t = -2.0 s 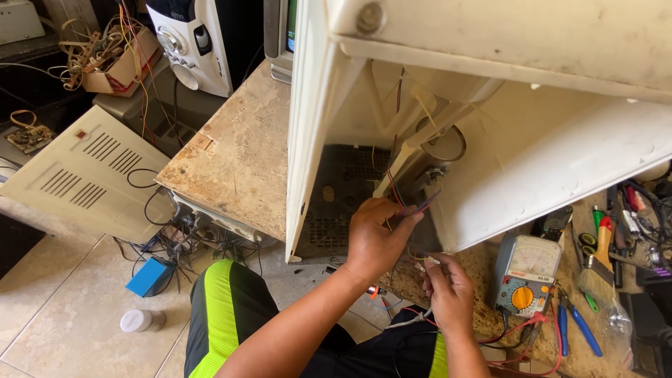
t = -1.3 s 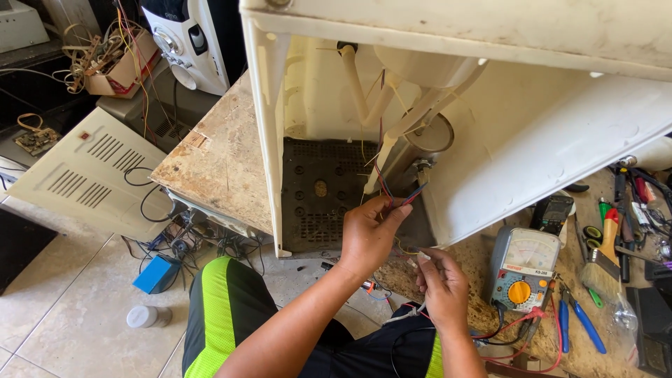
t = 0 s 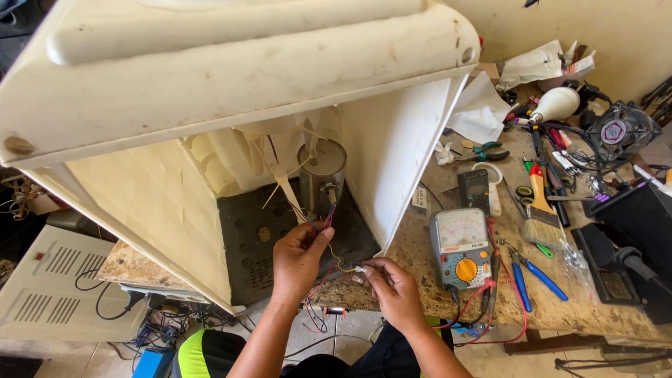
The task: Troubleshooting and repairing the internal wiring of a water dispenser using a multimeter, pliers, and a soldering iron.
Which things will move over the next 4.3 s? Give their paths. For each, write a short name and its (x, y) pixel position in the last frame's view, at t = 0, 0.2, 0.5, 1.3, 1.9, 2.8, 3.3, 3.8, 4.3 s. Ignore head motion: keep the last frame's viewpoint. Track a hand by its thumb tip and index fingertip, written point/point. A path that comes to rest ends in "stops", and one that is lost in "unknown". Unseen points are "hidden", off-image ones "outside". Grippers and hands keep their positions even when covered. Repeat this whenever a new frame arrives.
bundle of colored dispenser wires: (332, 250) (334, 254) (334, 254) (328, 253) (318, 245) (320, 244) (317, 242) (320, 244) (323, 245)
left hand: (329, 232)/(330, 234) (329, 232)/(327, 240) (325, 233)/(323, 233) (352, 270)/(346, 262) (313, 242)/(313, 240) (313, 249)/(317, 244) (311, 249)/(315, 241) (314, 249)/(316, 243) (320, 247)/(322, 241)
right hand: (367, 272)/(362, 271) (367, 271)/(361, 271) (368, 270)/(364, 266) (362, 271)/(359, 269) (368, 311)/(362, 303) (353, 267)/(356, 264) stops

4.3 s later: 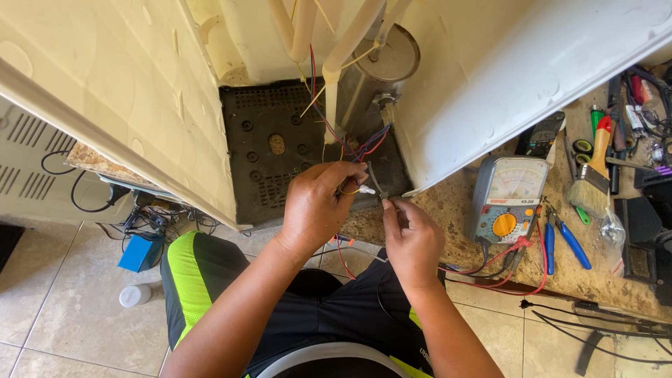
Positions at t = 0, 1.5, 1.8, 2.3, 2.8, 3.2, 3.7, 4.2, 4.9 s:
bundle of colored dispenser wires: (357, 173) (357, 178) (361, 192) (352, 195) (357, 184) (352, 176) (348, 176) (353, 175) (370, 172)
left hand: (356, 177)/(362, 170) (356, 194)/(364, 194) (373, 221)/(382, 225) (346, 217)/(350, 209) (353, 171)/(345, 146) (351, 151)/(354, 146) (345, 152)/(353, 149) (348, 158)/(355, 143) (326, 166)/(302, 129)
right hand: (388, 201)/(391, 201) (385, 210)/(385, 194) (386, 212)/(388, 198) (387, 213)/(389, 199) (384, 216)/(390, 199) (385, 217)/(390, 199) (337, 209)/(351, 198) (345, 196)/(359, 167) (405, 172)/(398, 163)

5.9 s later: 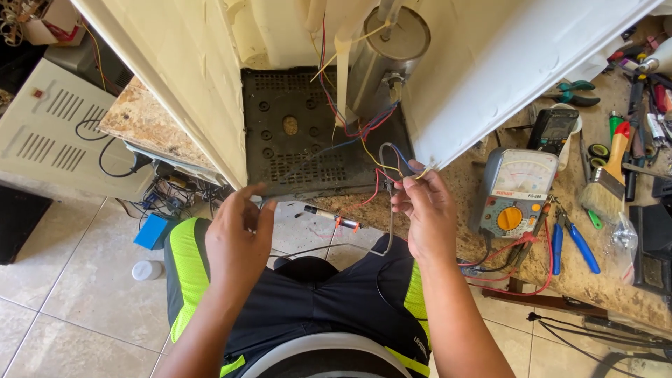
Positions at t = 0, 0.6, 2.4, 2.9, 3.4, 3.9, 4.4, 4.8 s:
bundle of colored dispenser wires: (378, 161) (378, 168) (375, 169) (360, 158) (366, 160) (378, 168) stops
left hand: (272, 205)/(264, 188) (338, 246)/(333, 229) (218, 237)/(213, 233) unknown
right hand: (406, 181)/(409, 165) (401, 191)/(398, 176) (415, 183)/(404, 191) (410, 186)/(398, 198) (410, 182)/(392, 193) (421, 179)/(408, 186) stops

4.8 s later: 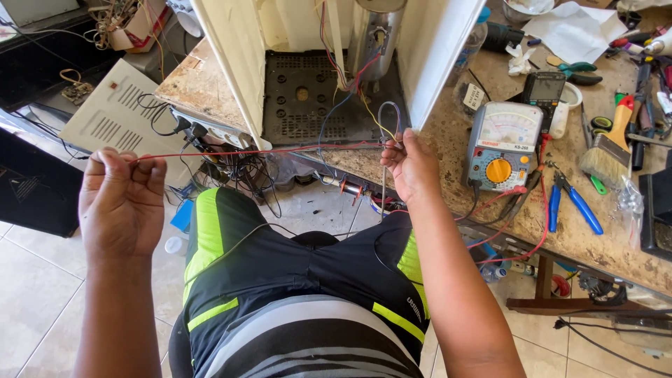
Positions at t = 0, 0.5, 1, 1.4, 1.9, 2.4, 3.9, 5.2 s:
bundle of colored dispenser wires: (370, 126) (369, 127) (366, 116) (364, 121) (351, 114) (348, 109) (346, 97) (346, 97)
multimeter probe with black lead: (529, 184) (529, 184) (529, 188) (531, 193) (470, 220) (413, 239) (337, 130) (330, 137)
left hand: (117, 153)/(119, 158) (158, 158)/(142, 164) (200, 163)/(191, 158) (269, 183)/(260, 175) (323, 217)/(319, 206) (323, 220)/(323, 209) (207, 177)/(189, 181) (200, 283)/(198, 288)
right hand: (408, 132)/(396, 138) (402, 134)/(390, 137) (530, 192)/(532, 180) (510, 216)/(544, 191) (461, 240)/(458, 218) (402, 258)/(403, 236) (346, 143)/(348, 135) unknown

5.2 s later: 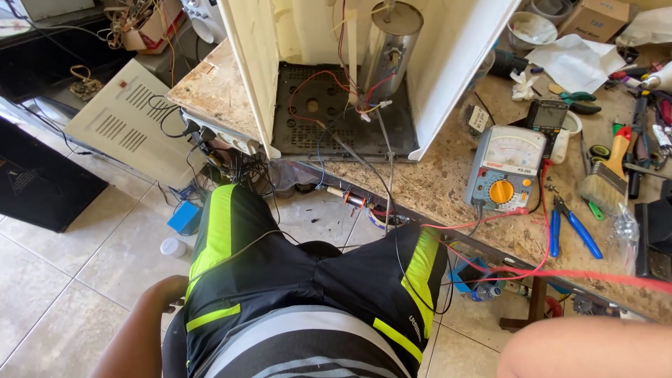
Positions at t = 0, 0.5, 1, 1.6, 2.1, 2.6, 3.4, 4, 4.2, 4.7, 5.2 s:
multimeter probe with red lead: hidden (465, 213) (452, 179) (443, 175) (454, 178) (454, 179) (440, 186) stops
gray power cord plug: hidden (197, 185) (390, 160) (397, 164) (402, 168) (397, 174) (377, 186) stops
left hand: (196, 285)/(194, 289) (205, 203)/(203, 179) (397, 169)/(389, 153) (405, 168)/(398, 155) (404, 175)/(399, 162) (401, 180)/(396, 166) (387, 188)/(373, 182) stops

